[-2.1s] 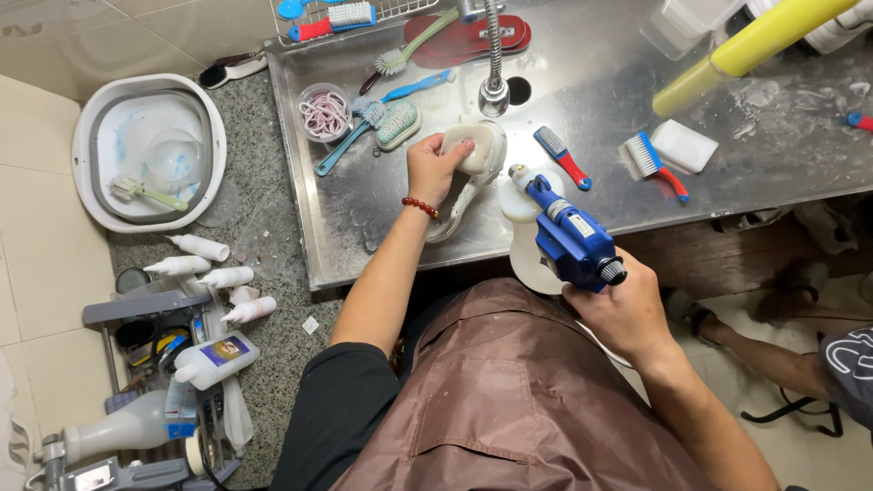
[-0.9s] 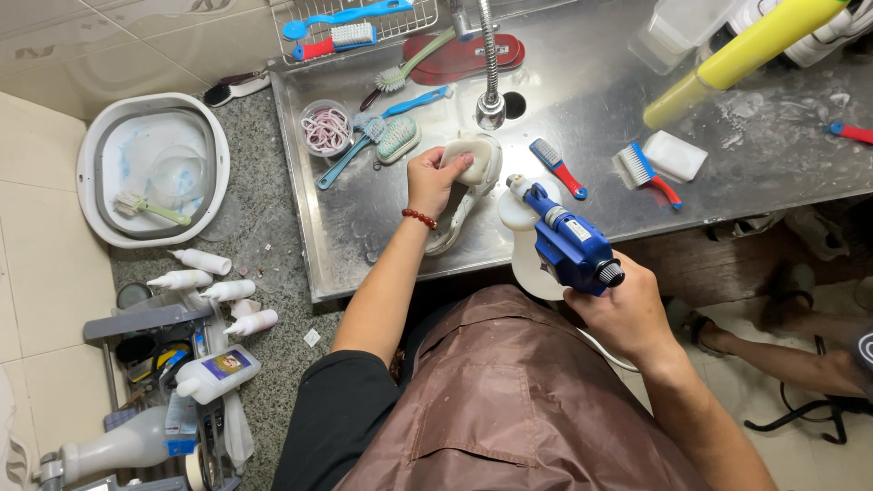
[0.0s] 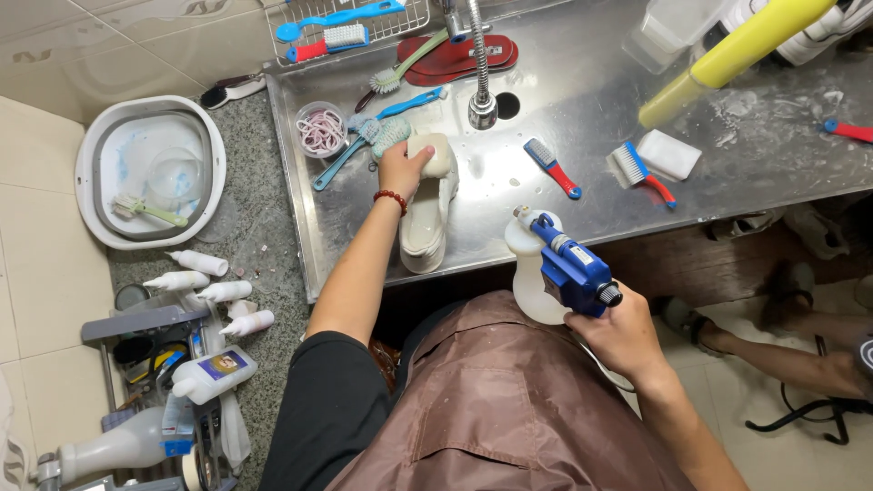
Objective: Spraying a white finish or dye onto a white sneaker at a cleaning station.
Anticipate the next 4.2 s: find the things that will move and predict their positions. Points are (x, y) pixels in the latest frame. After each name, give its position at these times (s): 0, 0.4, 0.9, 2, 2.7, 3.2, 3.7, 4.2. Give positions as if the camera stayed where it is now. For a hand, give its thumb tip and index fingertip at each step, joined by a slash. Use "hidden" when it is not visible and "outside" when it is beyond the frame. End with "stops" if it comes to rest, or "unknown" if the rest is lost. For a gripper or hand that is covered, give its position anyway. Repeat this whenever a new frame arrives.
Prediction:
blue spray gun with white bottle: (569, 269) (544, 257) (532, 254) (524, 244) (536, 250) (525, 267) stops
left hand: (431, 150)/(424, 149) (422, 154)/(428, 155) (428, 158)/(431, 160) (435, 162)/(436, 162) (430, 173)/(431, 162) (426, 175)/(426, 173) (432, 177)/(428, 184) (433, 176)/(431, 185)
right hand: (568, 317)/(575, 292) (545, 303)/(551, 278) (539, 295)/(539, 272) (530, 287)/(531, 263) (540, 294)/(545, 268) (545, 304)/(545, 281) (540, 305)/(545, 285) (534, 305)/(541, 286)

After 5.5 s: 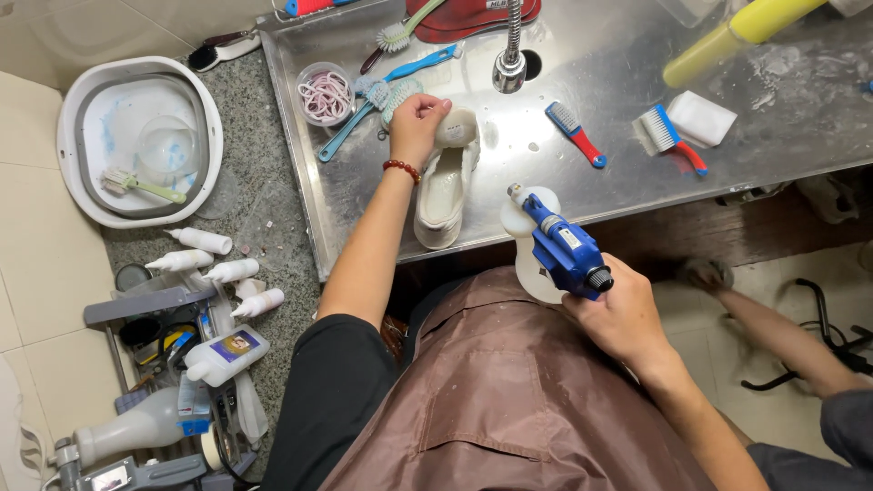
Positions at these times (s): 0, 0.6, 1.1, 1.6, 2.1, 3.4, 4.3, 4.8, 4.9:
blue spray gun with white bottle: (563, 251) (568, 253) (576, 249) (574, 249) (569, 245) (551, 240) (546, 257) stops
left hand: (449, 105)/(445, 110) (449, 139)/(444, 132) (451, 144)/(453, 138) (457, 146)/(459, 142) (461, 150)/(462, 148) (464, 153)/(462, 150) (458, 160)/(457, 146) stops
right hand: (569, 299)/(572, 272) (569, 302)/(575, 274) (574, 300)/(580, 276) (567, 301)/(580, 283) (566, 295)/(578, 278) (555, 290)/(559, 265) (559, 305)/(564, 281) stops

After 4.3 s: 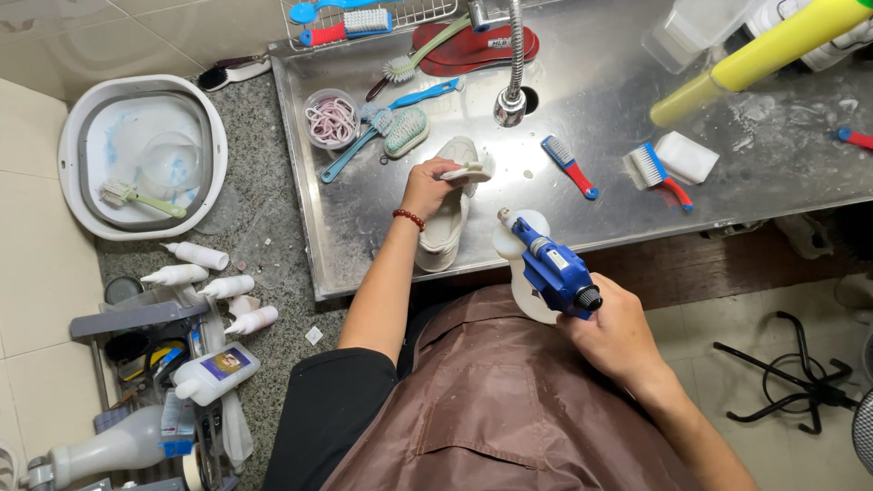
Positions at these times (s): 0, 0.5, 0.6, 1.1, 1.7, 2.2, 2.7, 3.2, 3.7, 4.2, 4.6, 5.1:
white sneaker: (450, 205) (449, 205) (449, 205) (450, 205) (450, 204) (444, 197) (443, 197) (437, 194) (441, 194) (441, 195) (442, 195) (434, 196)
blue spray gun with white bottle: (552, 271) (547, 271) (549, 271) (561, 269) (567, 268) (583, 273) (586, 282) (571, 278) (563, 268) (565, 270) (568, 275) (570, 280)
left hand: (464, 182)/(463, 169) (461, 183)/(463, 169) (462, 182)/(463, 169) (464, 182)/(463, 170) (464, 179)/(462, 170) (448, 148)/(449, 142) (444, 144)/(444, 138) (436, 143)/(437, 137) (438, 143)/(441, 141) (440, 145)/(444, 142) (441, 145)/(445, 142) (434, 141)/(430, 133)
right hand: (565, 318)/(569, 295) (560, 318)/(558, 293) (562, 318)/(562, 294) (570, 314)/(574, 291) (574, 315)/(579, 294) (583, 319)/(589, 296) (580, 325)/(592, 302) (569, 320)/(579, 293) (564, 312)/(568, 285) (565, 312)/(570, 284) (567, 316)/(571, 288) (569, 324)/(576, 297)

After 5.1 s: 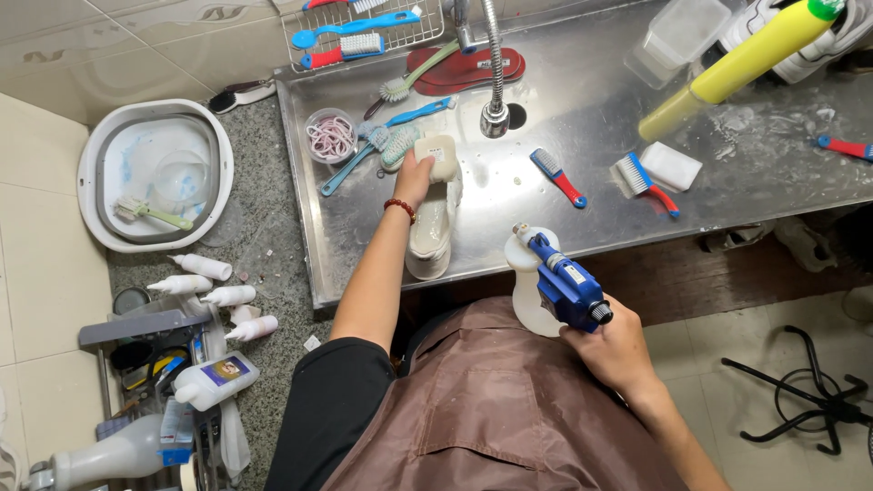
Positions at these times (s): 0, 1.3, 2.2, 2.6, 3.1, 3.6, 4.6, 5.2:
white sneaker: (432, 207) (444, 223) (457, 220) (456, 237) (481, 233) (482, 228) (471, 226) (466, 228)
blue spray gun with white bottle: (563, 286) (556, 296) (598, 321) (605, 338) (614, 308) (592, 285) (557, 279) (581, 299)
left hand: (431, 154)/(427, 147) (449, 169)/(449, 178) (463, 184)/(452, 186) (463, 204)/(454, 201) (485, 209)/(472, 211) (486, 205)/(475, 205) (478, 203)/(466, 202) (466, 196)/(466, 186)
right hand: (564, 330)/(570, 303) (560, 340)/(568, 317) (595, 362)/(611, 340) (609, 382)/(622, 358) (618, 354)/(626, 332) (596, 328)/(602, 305) (562, 319)/(563, 293) (578, 338)/(588, 307)

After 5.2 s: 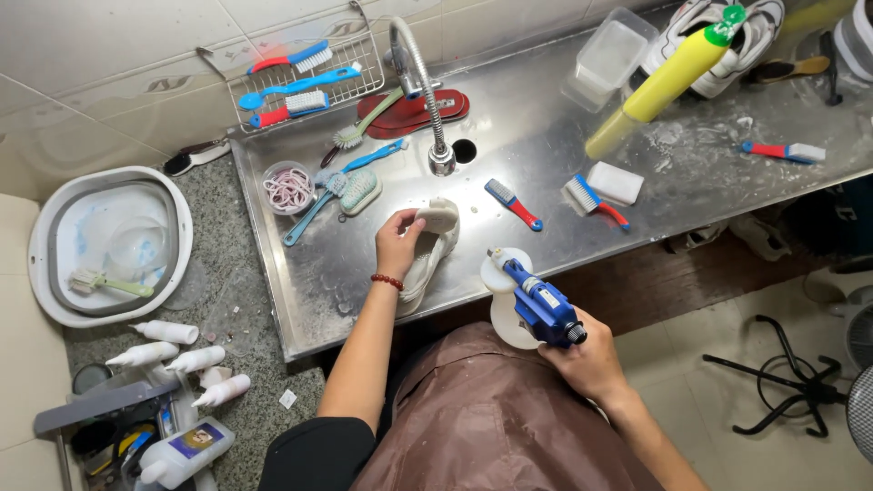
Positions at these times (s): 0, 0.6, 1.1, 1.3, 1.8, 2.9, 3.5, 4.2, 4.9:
blue spray gun with white bottle: (540, 308) (558, 324) (549, 318) (543, 315) (533, 306) (517, 303) (534, 305) (550, 319) (534, 311)
left hand: (423, 223)/(421, 214) (426, 217)/(428, 218) (411, 231)/(417, 210) (424, 240)/(426, 226) (418, 225)/(423, 220) (419, 226)/(420, 226) (412, 216)/(413, 216) (411, 189)/(417, 184) (409, 223)/(409, 223)
right hand: (542, 347)/(547, 314) (554, 364)/(557, 334) (549, 361)/(555, 335) (548, 356)/(551, 327) (540, 351)/(540, 321) (531, 347)/(529, 319) (542, 346)/(540, 320) (550, 365)/(557, 338) (543, 360)/(544, 330)

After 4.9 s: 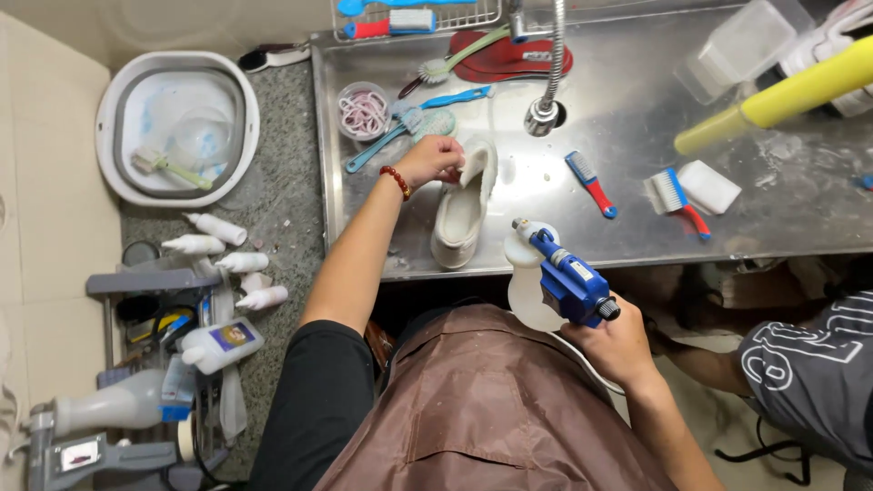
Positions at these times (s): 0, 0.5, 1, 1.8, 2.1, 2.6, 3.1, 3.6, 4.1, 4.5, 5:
white sneaker: (464, 206) (438, 207) (436, 190) (427, 189) (427, 189) (418, 191) (422, 194) (425, 194) (424, 194) (422, 189) (395, 230)
blue spray gun with white bottle: (569, 282) (589, 266) (564, 256) (492, 282) (493, 285) (498, 277) (500, 280) (495, 279) (495, 281) (492, 280) (573, 266)
left hand: (460, 162)/(460, 163) (388, 177)/(397, 173) (391, 231)/(388, 200) (394, 245)/(394, 220) (389, 245)/(389, 219) (380, 248)/(379, 219) (381, 252)/(380, 223) (382, 259)/(380, 235) (372, 255)/(376, 232) (368, 254)/(373, 235) (364, 385)/(286, 369)
right hand: (564, 330)/(573, 303) (608, 312)/(596, 282) (585, 298)/(567, 271) (524, 311)/(515, 280) (524, 310)/(515, 278) (531, 304)/(522, 272) (533, 304)/(524, 275) (529, 303)/(517, 272) (532, 305)/(518, 271) (523, 308)/(520, 278) (595, 303)/(586, 276)

